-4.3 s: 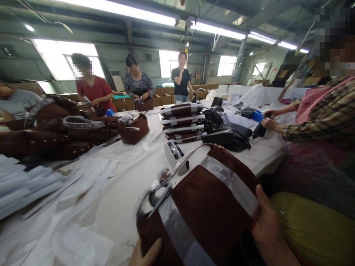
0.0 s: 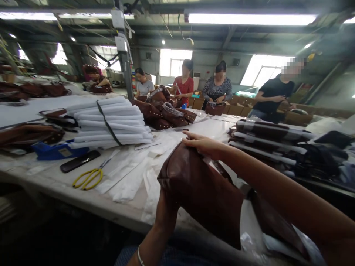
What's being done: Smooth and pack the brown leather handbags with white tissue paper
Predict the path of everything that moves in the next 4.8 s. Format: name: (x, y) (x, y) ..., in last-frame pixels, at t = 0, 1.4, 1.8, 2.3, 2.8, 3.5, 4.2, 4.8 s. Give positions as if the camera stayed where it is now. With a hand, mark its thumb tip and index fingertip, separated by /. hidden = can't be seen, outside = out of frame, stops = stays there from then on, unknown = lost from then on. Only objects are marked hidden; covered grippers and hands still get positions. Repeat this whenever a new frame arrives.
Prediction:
brown leather handbag: (202, 192) (194, 191) (196, 192) (194, 197) (193, 201) (193, 201) (195, 197) (194, 197)
left hand: (167, 183)/(175, 176) (179, 195)/(193, 188) (193, 174)/(188, 177) (190, 177)/(192, 168) (189, 175)/(191, 168) (189, 175)/(192, 169) (180, 173)/(183, 165) (180, 170)/(183, 165)
right hand: (182, 141)/(182, 133) (206, 203)/(196, 189) (198, 168)/(193, 163) (193, 176)/(189, 165) (191, 177)/(186, 166) (191, 176)/(186, 166) (176, 185)/(180, 170) (177, 182)/(179, 170)

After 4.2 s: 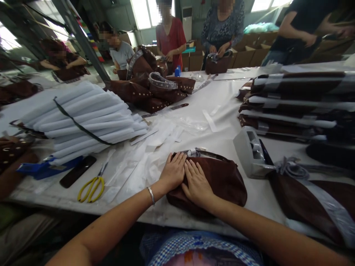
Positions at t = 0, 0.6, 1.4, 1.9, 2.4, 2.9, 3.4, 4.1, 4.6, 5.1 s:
left hand: (184, 167)/(187, 157) (185, 164)/(187, 156) (198, 197)/(199, 178) (186, 203)/(190, 190) (180, 202)/(188, 185) (177, 194)/(185, 187) (181, 193)/(195, 190) (185, 204)/(197, 200) (186, 202)/(196, 199) (196, 183)/(197, 170)
right hand: (183, 182)/(184, 165) (183, 181)/(184, 164) (220, 188)/(214, 172) (216, 203)/(212, 190) (227, 202)/(216, 185) (230, 197)/(213, 190) (224, 195)/(211, 190) (225, 213)/(214, 198) (199, 190)/(193, 176) (198, 186)/(192, 173)

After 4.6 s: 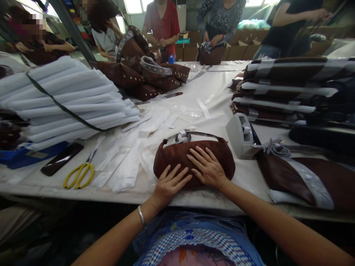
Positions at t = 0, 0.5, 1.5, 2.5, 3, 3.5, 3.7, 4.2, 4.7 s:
brown leather handbag: (194, 163) (195, 161) (196, 157) (195, 155) (196, 158) (198, 163) (192, 162) (189, 159) (186, 157)
white tissue paper roll: hidden hidden hidden hidden hidden hidden hidden (79, 130) (107, 123)
left hand: (180, 182)/(191, 177) (190, 162)/(192, 150) (187, 163)/(190, 151) (192, 164)/(198, 154) (202, 173)/(201, 154) (198, 179)/(208, 173) (198, 178)/(206, 173) unknown
right hand: (193, 169)/(187, 156) (193, 166)/(187, 154) (199, 156)/(196, 144) (227, 144)/(223, 137) (232, 167)/(234, 149) (229, 170)/(236, 152) (207, 160)/(202, 150) (113, 123)/(107, 116) (154, 116)/(152, 114)

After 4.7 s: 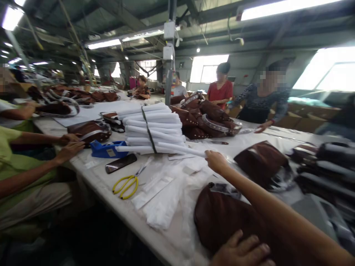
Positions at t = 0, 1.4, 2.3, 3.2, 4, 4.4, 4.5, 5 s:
brown leather handbag: (239, 225) (257, 237) (252, 234) (255, 237) (257, 237) (265, 227) (261, 215) (227, 146)
white tissue paper roll: (166, 149) outside outside hidden outside (280, 265) (275, 240) (221, 126)
left hand: outside outside outside outside outside (245, 249)/(265, 242) (241, 232)/(260, 221) (212, 179)/(199, 153)
right hand: (207, 158)/(205, 155) outside outside unknown

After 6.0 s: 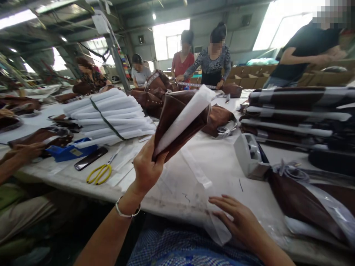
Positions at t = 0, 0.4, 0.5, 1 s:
brown leather handbag: (182, 124) (195, 156) (196, 161) (192, 176)
white tissue paper roll: (183, 122) (203, 168) (203, 175) hidden
translucent white tissue strip: (206, 194) (205, 219) (205, 226) (203, 222)
left hand: (165, 151)/(156, 132) (189, 171)/(202, 159) (193, 176)/(204, 166) (197, 200)/(205, 193)
right hand: (214, 211)/(207, 201) (191, 181)/(192, 170) (193, 182)/(190, 174) (215, 203)/(203, 190)

